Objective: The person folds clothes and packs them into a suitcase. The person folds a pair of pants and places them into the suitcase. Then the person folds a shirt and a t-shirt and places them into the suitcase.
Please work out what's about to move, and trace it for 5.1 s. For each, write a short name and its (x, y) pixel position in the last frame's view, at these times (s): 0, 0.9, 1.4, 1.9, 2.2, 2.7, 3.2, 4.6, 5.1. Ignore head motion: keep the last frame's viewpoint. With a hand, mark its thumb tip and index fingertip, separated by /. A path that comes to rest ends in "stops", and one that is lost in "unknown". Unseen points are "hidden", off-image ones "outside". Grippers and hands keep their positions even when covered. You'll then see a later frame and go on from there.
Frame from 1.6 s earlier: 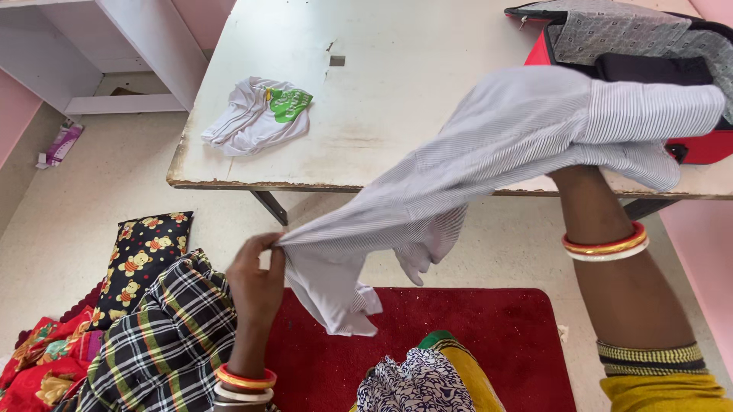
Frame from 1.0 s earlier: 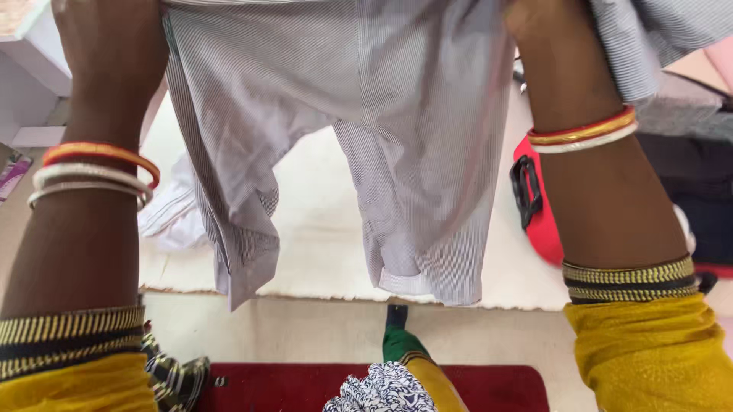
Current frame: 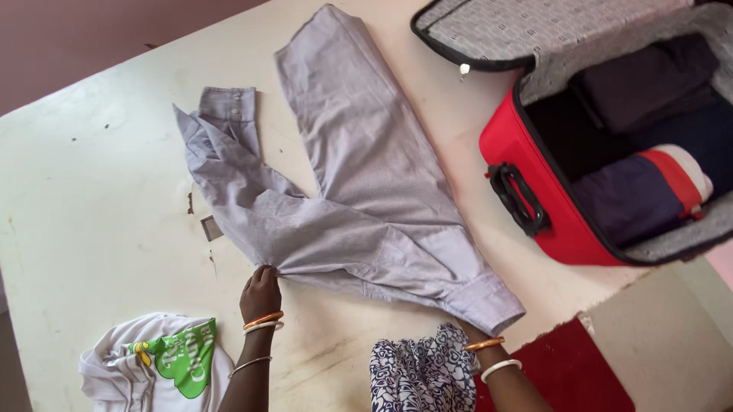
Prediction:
light grey striped shirt: (361, 206) (354, 227) (347, 230) (334, 209) (344, 191) (373, 173) (366, 206) (366, 209) (372, 200)
left hand: (275, 274)/(274, 269) (284, 282)/(284, 276) (278, 275)/(277, 265) (268, 245)/(255, 227) (299, 233)/(294, 224) (331, 192)/(333, 182) (260, 273)/(269, 256) (223, 221)/(228, 218) (252, 208)/(255, 186)
right hand: (468, 293)/(472, 277) (459, 301)/(479, 282) (301, 275)/(294, 262) (317, 251)/(321, 245) (351, 228)/(353, 221) (437, 219)/(433, 212) (404, 248)/(402, 241) (381, 247)/(385, 245) (397, 242)/(402, 240)

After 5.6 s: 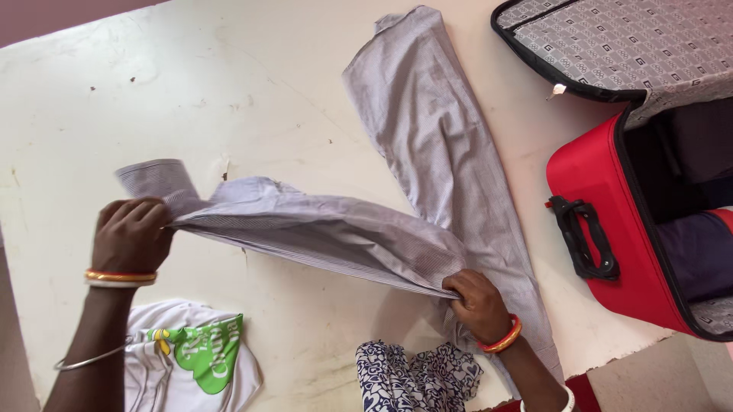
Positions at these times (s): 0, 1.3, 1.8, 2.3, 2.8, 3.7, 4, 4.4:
light grey striped shirt: (433, 229) (413, 250) (413, 251) (413, 255) (412, 250) (386, 261) (379, 270) (380, 263)
left hand: (174, 223)/(166, 220) (148, 251)/(125, 236) (115, 261)/(105, 264) (73, 301)/(86, 287) (133, 332)/(134, 330) (94, 314)/(70, 321) (48, 300)/(28, 290) outside
right hand: (453, 294)/(448, 285) (401, 322)/(395, 318) (411, 320)/(404, 313) (400, 322)/(394, 318) (395, 325)/(391, 316) (261, 357)/(246, 333) (284, 334)/(280, 311) (322, 277)/(323, 254)

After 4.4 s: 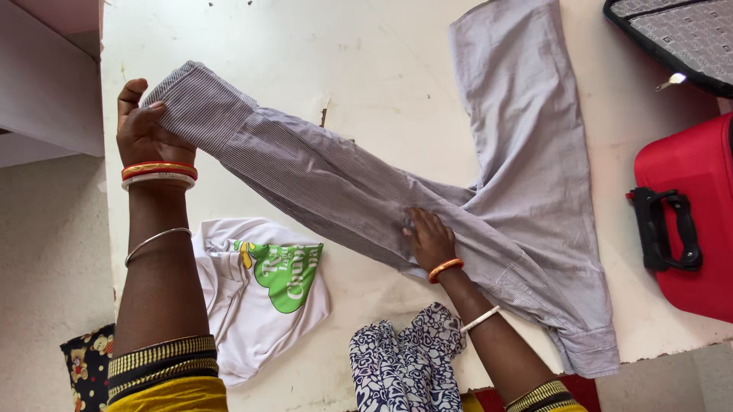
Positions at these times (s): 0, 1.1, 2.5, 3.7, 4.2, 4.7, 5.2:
light grey striped shirt: (498, 206) (547, 186) (578, 177) (552, 137) (556, 153) (549, 172) (572, 173)
left hand: (161, 107)/(139, 78) (565, 276)/(578, 254) (462, 246)/(474, 226) (557, 210)/(546, 195) (519, 195)/(487, 183) (552, 291)/(519, 265) (554, 289)/(547, 268)
right hand: (411, 226)/(414, 204) (557, 239)/(556, 224) (703, 52)/(712, 35) (531, 7)/outside (572, 166)/(576, 155) (553, 238)/(552, 224) (579, 247)/(556, 246)

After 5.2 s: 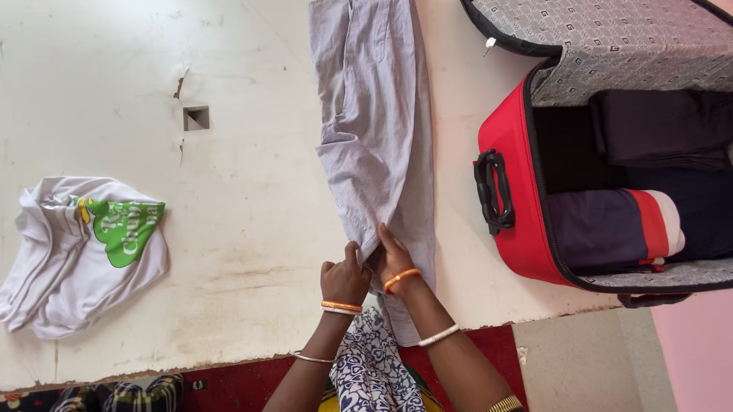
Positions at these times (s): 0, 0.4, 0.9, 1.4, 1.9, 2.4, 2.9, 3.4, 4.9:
light grey striped shirt: (378, 154) (383, 159) (386, 172) (385, 169) (399, 186) (386, 160) (386, 115) (374, 92) (378, 139)
left hand: (361, 269)/(353, 247) (370, 282)/(361, 264) (373, 272)/(368, 280) (394, 289)/(383, 286) (363, 299)/(351, 281) (365, 223)/(375, 214) (356, 191)/(341, 181) (350, 156)/(327, 146) (349, 216)/(361, 198)
right hand: (385, 227)/(372, 227) (397, 223)/(400, 215) (388, 297)/(384, 262) (395, 342)/(402, 297) (450, 326)/(437, 318) (465, 249)/(448, 240) (410, 41)/(399, 29) outside (406, 206)/(398, 195)

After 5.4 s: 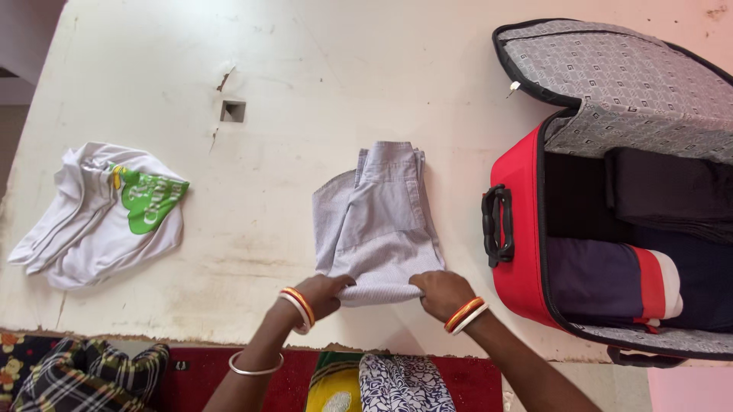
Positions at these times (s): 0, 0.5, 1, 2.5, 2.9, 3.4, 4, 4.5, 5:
light grey striped shirt: (378, 229) (376, 203) (358, 193) (372, 380) outside outside (714, 208) (626, 202) (646, 192)
left hand: (332, 291)/(350, 274) (335, 181)/(339, 170) (370, 194)/(361, 165) (360, 373)/(351, 329) (380, 394)/(372, 364) (687, 303)/(726, 264) (639, 187)/(636, 169) (558, 164)/(557, 160) (582, 168)/(595, 150)
right hand: (427, 290)/(412, 281) (417, 171)/(410, 173) (368, 182)/(371, 156) (380, 359)/(379, 333) (405, 397)/(413, 370) outside (686, 205)/(692, 182) (602, 179)/(598, 152) (606, 167)/(615, 146)

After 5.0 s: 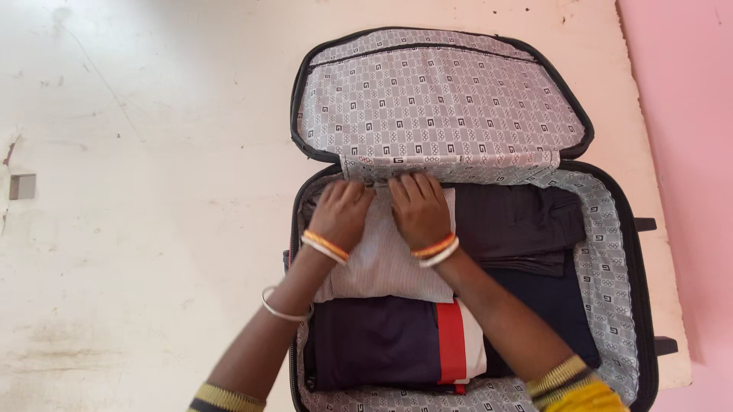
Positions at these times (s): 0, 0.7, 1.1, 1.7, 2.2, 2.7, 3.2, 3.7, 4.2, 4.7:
light grey striped shirt: (384, 246) (375, 242) (370, 240) (318, 291) stops
left hand: (361, 209)/(371, 189) (372, 239)/(353, 204) (371, 236)/(343, 204) (220, 362)/(177, 331) outside outside outside outside outside outside
right hand: (388, 204)/(391, 182) (378, 230)/(384, 198) (383, 236)/(394, 204) (212, 353)/(194, 333) outside outside outside outside outside (4, 389)/(13, 370)

